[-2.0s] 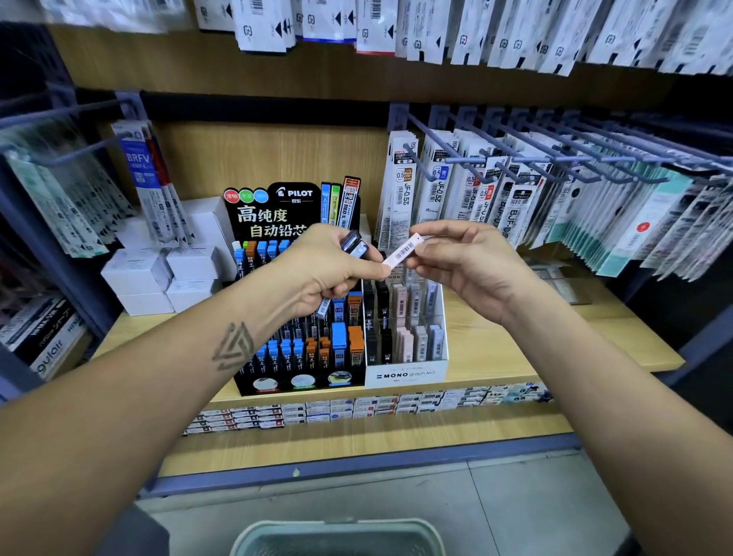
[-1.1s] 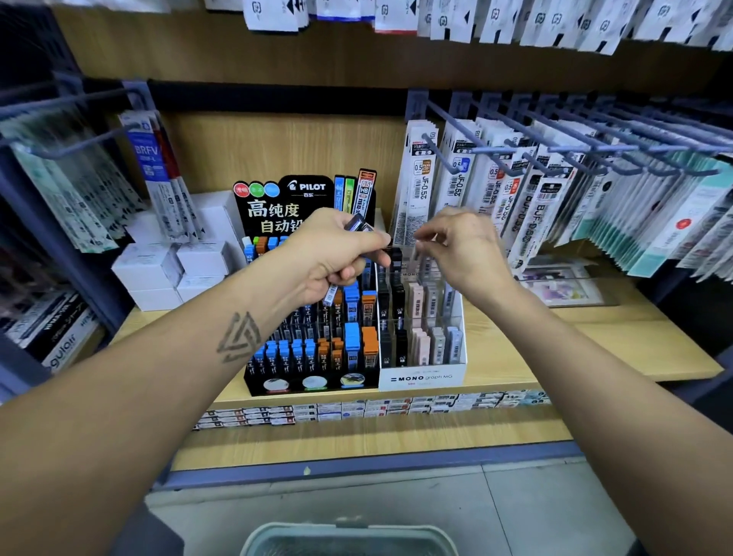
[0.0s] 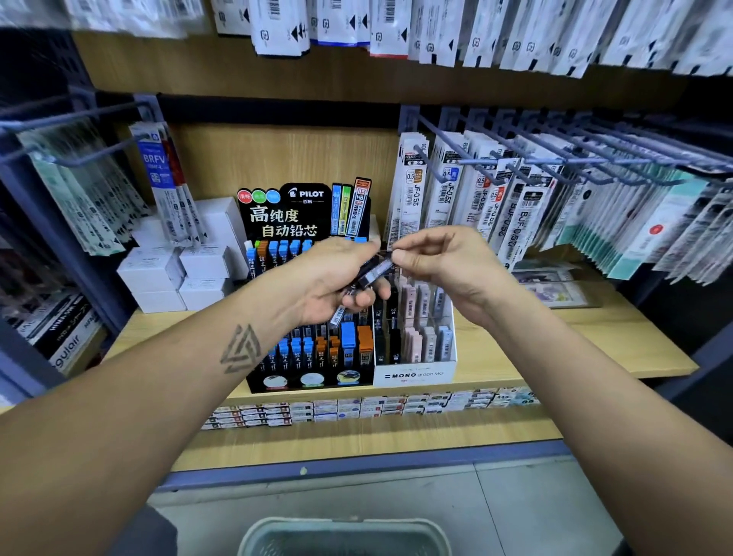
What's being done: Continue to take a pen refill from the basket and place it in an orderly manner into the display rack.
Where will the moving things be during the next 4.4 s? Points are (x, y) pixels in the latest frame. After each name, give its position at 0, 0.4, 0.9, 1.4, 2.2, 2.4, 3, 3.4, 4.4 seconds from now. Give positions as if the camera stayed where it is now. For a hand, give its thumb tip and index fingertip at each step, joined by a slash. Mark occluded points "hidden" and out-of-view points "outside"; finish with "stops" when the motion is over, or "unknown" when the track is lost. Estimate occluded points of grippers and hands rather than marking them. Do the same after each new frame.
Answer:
black refill case: (376, 271) (378, 265) (399, 265) (392, 254) (381, 268) hidden hidden hidden hidden
black refill case: hidden (338, 238) hidden hidden hidden (348, 261) (385, 266) (391, 259) (377, 270)
slim blue-capped refill tube: (338, 315) (310, 303) (312, 304) (315, 293) (306, 297) (312, 311) (316, 308) (314, 299) (330, 281)
left hand: (380, 246)/(390, 269) (371, 250)/(360, 261) (363, 233)/(364, 254) (362, 221)/(363, 242) (356, 220)/(356, 246) (359, 223)/(367, 262) (370, 261)/(368, 268) (366, 247)/(360, 255) (329, 275)/(349, 256)
right hand: (395, 262)/(395, 250) (397, 282)/(395, 270) (404, 267)/(404, 243) (395, 239)/(396, 228) (376, 253)/(377, 249) (385, 228)/(383, 227) (399, 277)/(400, 263) (389, 260)/(386, 235) (375, 251)/(372, 244)

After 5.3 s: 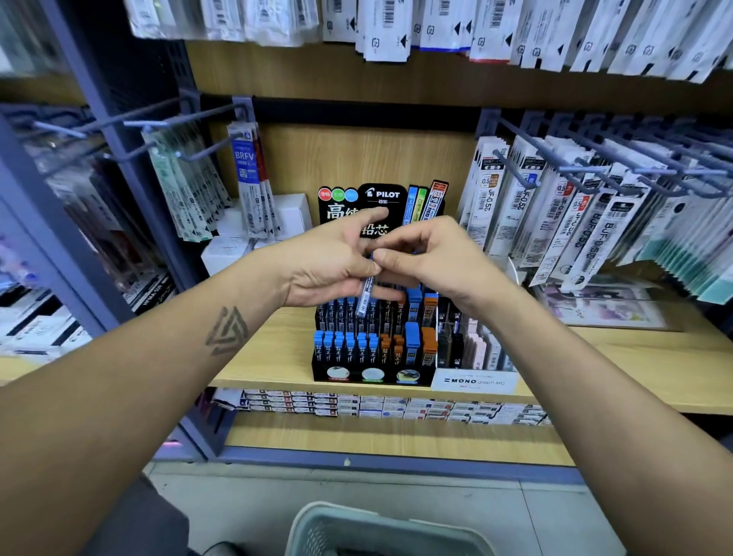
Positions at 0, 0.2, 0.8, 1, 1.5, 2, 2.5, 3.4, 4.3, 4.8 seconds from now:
slim blue-capped refill tube: (365, 292) (343, 280) (357, 239) (357, 251) (356, 255) (356, 257) hidden hidden hidden hidden
left hand: (378, 276)/(391, 214) (363, 259)/(368, 220) (309, 259)/(326, 253) (308, 261)/(328, 251) (306, 264)/(326, 252) (303, 260)/(326, 259) (364, 496)/(366, 511) outside outside outside
right hand: (377, 257)/(368, 246) (370, 242)/(369, 233) (370, 216)/(365, 213) (363, 224)/(359, 221) (361, 235)/(358, 232) (381, 224)/(374, 221) (428, 503)/(424, 519) outside outside outside

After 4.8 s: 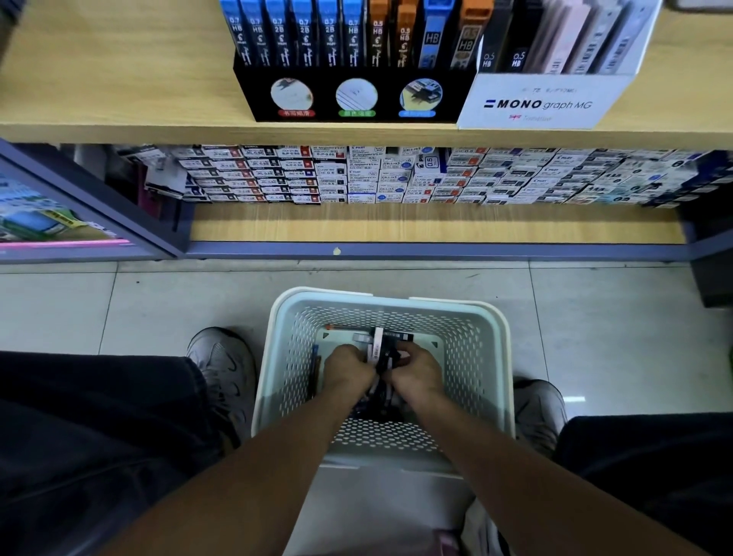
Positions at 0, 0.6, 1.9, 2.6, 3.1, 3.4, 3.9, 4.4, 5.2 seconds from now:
black refill case: hidden hidden (391, 355) (570, 47) outside outside outside hidden hidden
pink refill case: hidden hidden hidden (440, 169) outside outside outside outside outside
pale blue refill case: hidden hidden hidden (398, 176) outside outside outside outside outside
whitish grey refill case: hidden hidden hidden (489, 11) outside outside outside outside outside
left hand: (366, 375)/(366, 373) (401, 360)/(379, 362) (398, 365)/(396, 362) (537, 68)/(500, 101) outside outside outside outside outside
right hand: (386, 372)/(388, 347) (393, 394)/(385, 365) (402, 352)/(396, 341) (662, 28)/outside outside outside outside outside outside

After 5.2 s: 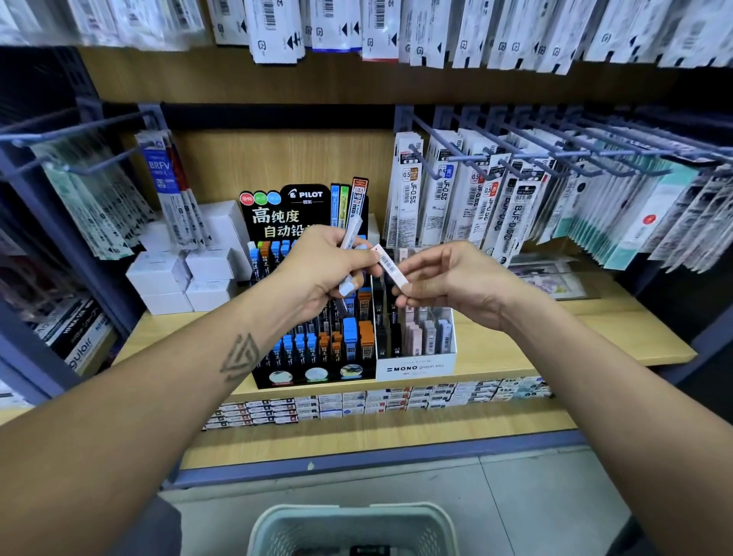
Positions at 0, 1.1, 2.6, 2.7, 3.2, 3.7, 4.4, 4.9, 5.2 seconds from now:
pink refill case: (389, 266) (405, 260) hidden hidden hidden hidden hidden hidden hidden
pale blue refill case: (346, 285) (351, 283) (369, 289) (374, 285) (405, 257) (441, 245) (434, 264) hidden hidden
whitish grey refill case: (352, 233) (352, 229) (317, 223) (307, 221) (370, 253) (370, 230) (377, 239) (372, 241) (364, 256)
left hand: (373, 261)/(371, 259) (366, 252)/(371, 254) (324, 237)/(331, 243) (320, 237)/(328, 241) (390, 275)/(387, 278) (391, 249)/(392, 252) (398, 256)/(398, 262) (388, 244)/(393, 262) (378, 265)/(385, 281)
right hand: (405, 294)/(396, 281) (406, 239)/(404, 234) (376, 304)/(362, 272) (380, 303)/(361, 259) (410, 246)/(410, 233) (451, 232)/(448, 225) (428, 248)/(430, 245) (390, 270)/(383, 263) (404, 270)/(398, 259)

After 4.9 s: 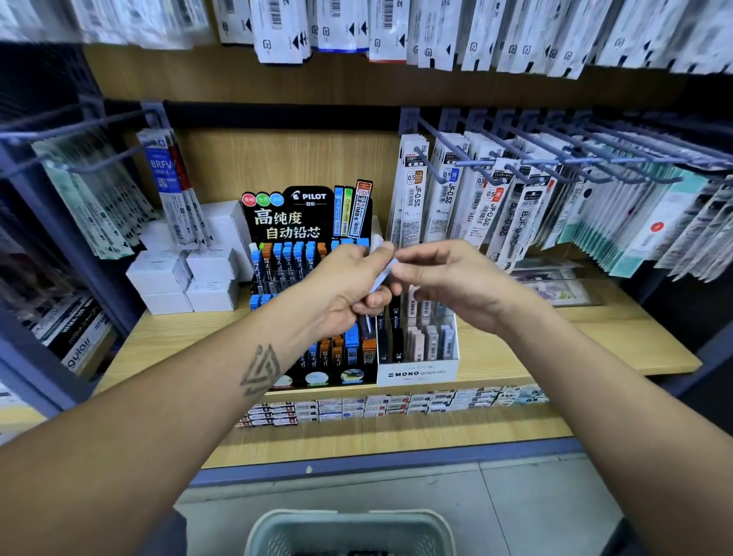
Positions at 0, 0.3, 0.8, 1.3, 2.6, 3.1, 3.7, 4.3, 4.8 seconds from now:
pale blue refill case: (384, 275) (387, 280) (413, 275) (457, 284) (449, 296) (446, 304) stops
whitish grey refill case: (376, 244) (367, 259) (381, 258) (394, 263) (395, 266) (400, 271) (421, 276) (396, 254) (434, 253)
black refill case: (368, 324) hidden hidden hidden hidden (367, 344) (340, 341) (359, 324) (376, 309)
left hand: (391, 247)/(397, 266) (381, 269)/(388, 285) (394, 272)/(402, 287) (408, 281)/(408, 290) (408, 282)/(409, 291) (412, 288)/(414, 300) (391, 298)/(400, 296) (397, 264)/(386, 260) (368, 298)/(389, 270)
right hand: (393, 274)/(386, 267) (407, 275)/(402, 263) (431, 260)/(428, 253) (466, 269)/(465, 259) (454, 283)/(449, 275) (446, 282)/(440, 272) (425, 264)/(425, 250) (424, 265)/(419, 254) (437, 239)/(431, 233)

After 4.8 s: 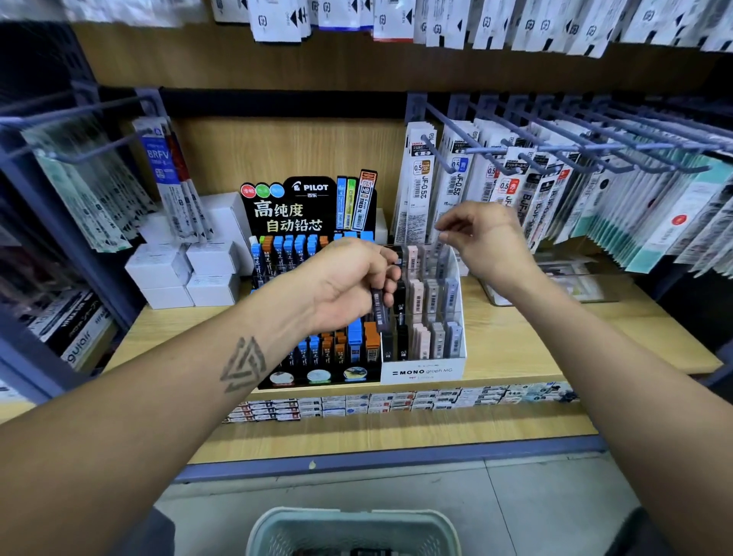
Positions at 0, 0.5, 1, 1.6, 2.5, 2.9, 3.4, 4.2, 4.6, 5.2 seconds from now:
whitish grey refill case: (440, 249) (431, 264) hidden hidden hidden hidden hidden hidden hidden hidden
black refill case: (379, 306) (394, 300) (378, 277) (392, 260) (399, 246) (423, 246) (406, 248) (400, 297) (401, 305) hidden
left hand: (370, 294)/(393, 266) (388, 295)/(395, 266) (376, 270)/(377, 241) (394, 275)/(386, 264) (343, 259)/(363, 259) (348, 262)/(366, 263) (354, 263)/(374, 266) (352, 262)/(373, 265) (350, 261)/(373, 266) (321, 520)/(326, 531)
right hand: (443, 234)/(437, 227) (434, 253)/(428, 250) (391, 292)/(398, 267) (398, 292)/(398, 272) (411, 232)/(401, 227) (437, 228)/(431, 224) (419, 230)/(410, 227) (407, 288)/(398, 285) (406, 293)/(398, 290) (378, 522)/(375, 528)

